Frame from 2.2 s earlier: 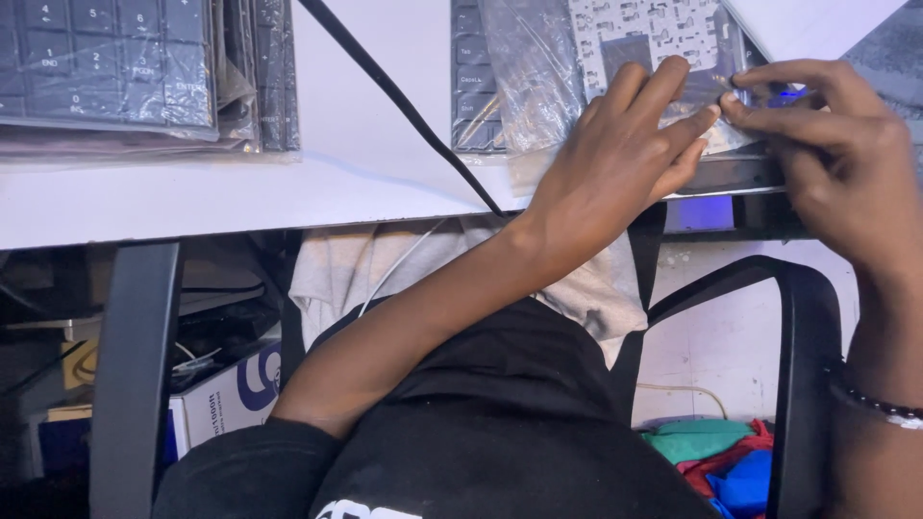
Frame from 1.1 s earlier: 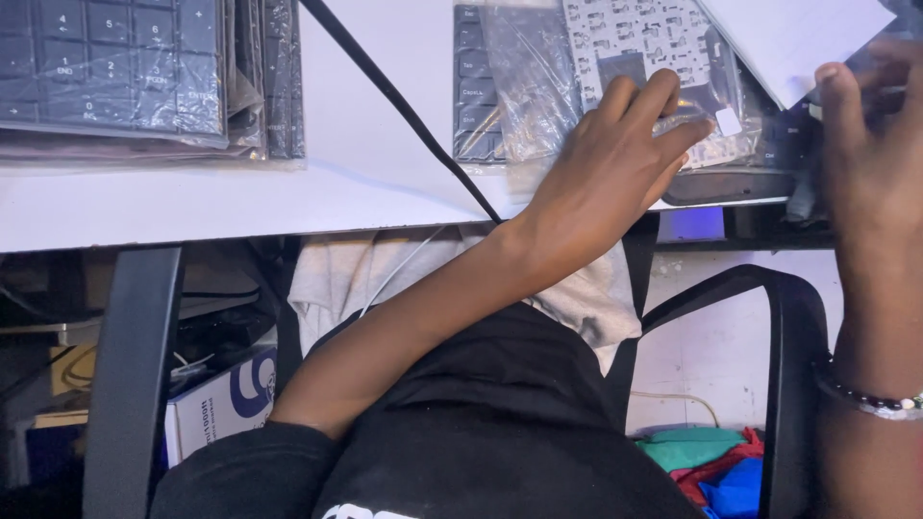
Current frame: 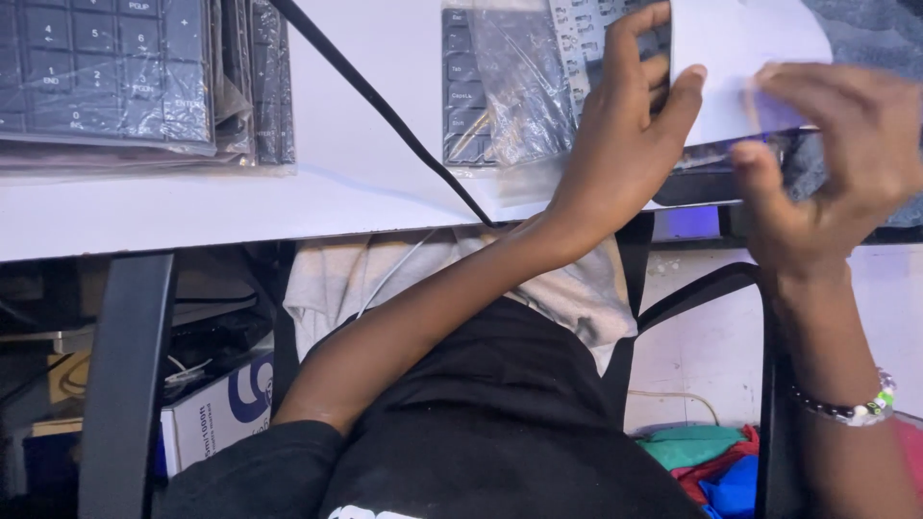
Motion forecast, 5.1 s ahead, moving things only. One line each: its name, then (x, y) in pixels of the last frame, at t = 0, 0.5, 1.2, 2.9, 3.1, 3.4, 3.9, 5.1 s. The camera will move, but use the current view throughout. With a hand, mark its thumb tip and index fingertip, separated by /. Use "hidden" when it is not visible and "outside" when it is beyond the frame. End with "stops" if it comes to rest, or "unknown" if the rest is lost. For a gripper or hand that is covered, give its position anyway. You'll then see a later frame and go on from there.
white sticker sheet: (747, 61) (785, 63) (786, 60) (777, 82) (754, 72) (794, 57) (851, 34) (851, 34)
left hand: (703, 76)/(675, 18) (688, 72)/outside (786, 121)/(821, 61) (818, 168)/(824, 138) (812, 166)/(824, 132) (826, 178)/(813, 127) (745, 148)/(731, 150) (607, 196)/(638, 153)
right hand: (746, 132)/(758, 86) (809, 101)/(839, 42) (786, 136)/(850, 57) unknown

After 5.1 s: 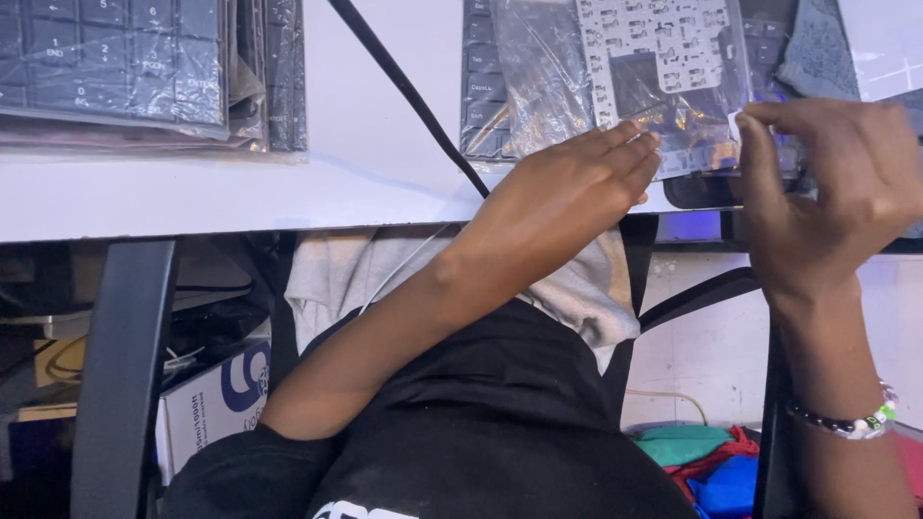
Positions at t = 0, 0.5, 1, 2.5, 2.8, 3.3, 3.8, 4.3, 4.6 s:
white sticker sheet: (887, 43) (887, 43) (887, 43) (882, 41) (867, 56) (886, 36) (863, 39) (861, 40) (840, 32)
small white sticker: (736, 125) (668, 130) (665, 133) hidden hidden hidden hidden hidden hidden
left hand: (624, 196)/(657, 154) (643, 202)/(656, 143) (638, 198)/(651, 149) (662, 177)/(700, 151) (820, 124)/(847, 46) (913, 118)/(881, 61) (900, 139)/(875, 120) (920, 156)/(856, 146) (866, 80)/(873, 98)
right hand: (755, 100)/(758, 115) (676, 124)/(693, 144) (720, 130)/(681, 142) (911, 51)/(872, 41) (880, 103)/(872, 49) (891, 125)/(875, 125) (894, 171)/(905, 157) (896, 154)/(864, 142) outside/(903, 147)

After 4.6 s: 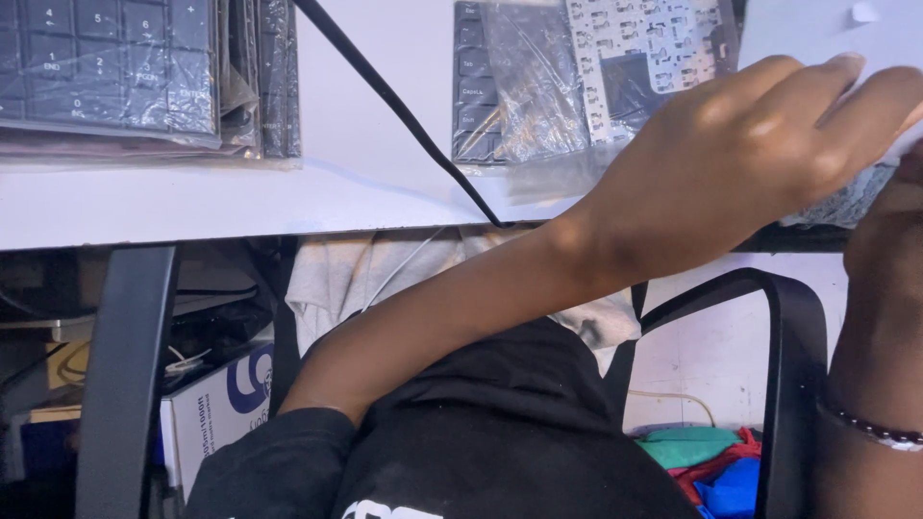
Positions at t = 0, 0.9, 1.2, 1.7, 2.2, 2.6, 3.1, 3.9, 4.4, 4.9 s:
white sticker sheet: (836, 36) (884, 28) stops
small white sticker: hidden hidden hidden (726, 154) (725, 147) (724, 142) (629, 138) stops
left hand: (858, 88)/(866, 106) (757, 156)/(736, 147) (731, 157)/(702, 158) (706, 162)/(665, 175) (700, 170)/(667, 182) (663, 163)/(650, 189) (590, 184)/(609, 162) (584, 185)/(609, 166) (582, 185)/(611, 167) (425, 130)/(443, 127)
right hand: outside/(906, 149) (812, 143)/(808, 162) (790, 147)/(765, 158) (744, 162)/(742, 171) (719, 162)/(739, 175) (758, 128)/(767, 147) (647, 144)/(670, 141) (656, 142)/(637, 140) (710, 128)/(698, 77) (763, 101)/(757, 93)

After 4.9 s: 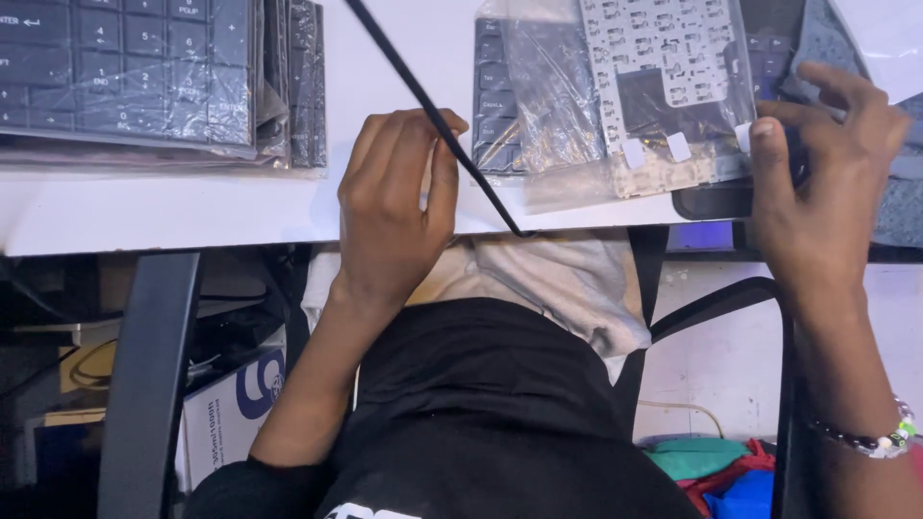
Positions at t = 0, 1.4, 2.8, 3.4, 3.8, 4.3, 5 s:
silver-backed keyboard in clear plastic bag: (666, 69) (668, 76) (670, 80) (675, 77) (676, 75) (686, 79) (681, 86)
left hand: (442, 146)/(459, 143) (562, 172)/(565, 200) (602, 127)/(599, 116) (608, 173)/(595, 172) (597, 180)/(582, 171) (601, 127)/(596, 157) (604, 120)/(623, 142)
right hand: (766, 119)/(760, 110) (593, 199)/(610, 197) (600, 201)/(611, 183) (603, 180)/(616, 187) (615, 175)/(623, 175) (634, 176)/(636, 169) (597, 199)/(636, 199)

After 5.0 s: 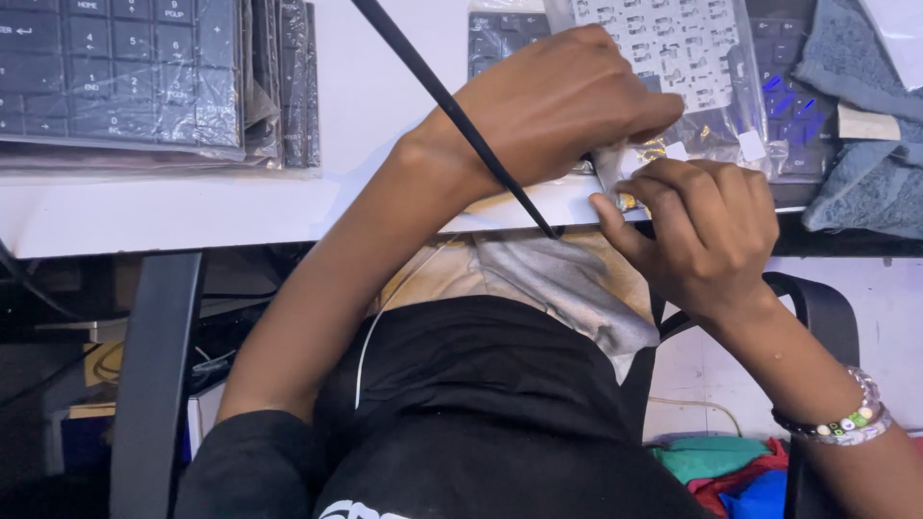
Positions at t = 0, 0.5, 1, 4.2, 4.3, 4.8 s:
silver-backed keyboard in clear plastic bag: (681, 69) (705, 93) (734, 107) (709, 90) (717, 87) (711, 94)
left hand: (602, 108)/(622, 130) (646, 121)/(716, 98) (665, 141)/(669, 135) unknown
right hand: (596, 190)/(637, 190) (642, 204)/(626, 191) (642, 206)/(639, 197) (647, 203)/(658, 206) stops

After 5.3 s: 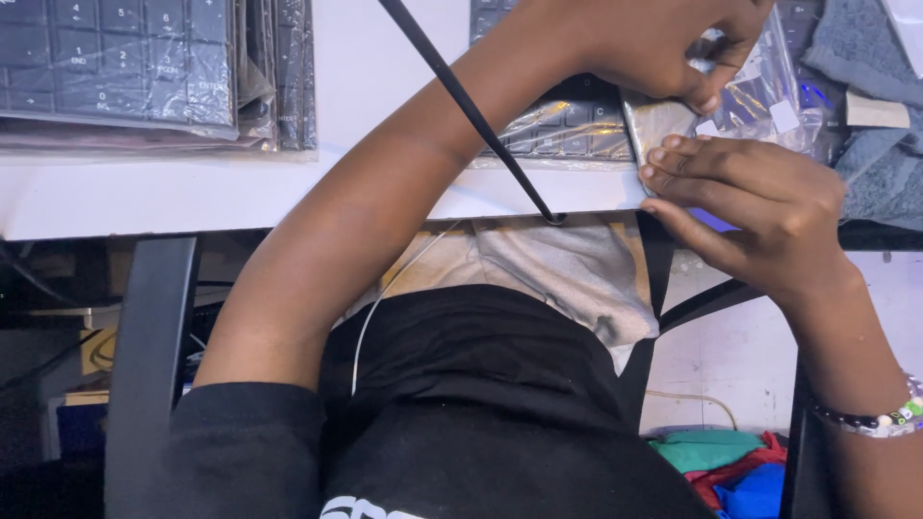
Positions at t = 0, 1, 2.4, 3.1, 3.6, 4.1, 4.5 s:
silver-backed keyboard in clear plastic bag: (718, 84) (728, 75) (689, 57) (681, 63) (658, 72) (646, 77) (640, 81)
left hand: (721, 115)/(701, 93) (708, 97)/(729, 60) (681, 191)/(688, 122) (680, 205)/(692, 121) (649, 224)/(660, 140) (633, 228)/(646, 156) (620, 230)/(633, 163)
right hand: (644, 191)/(655, 187) (678, 153)/(681, 145) (738, 93)/(732, 87) (759, 102)/(741, 84) (748, 109)/(742, 90) (713, 126)/(725, 108) (712, 120)/(721, 111)

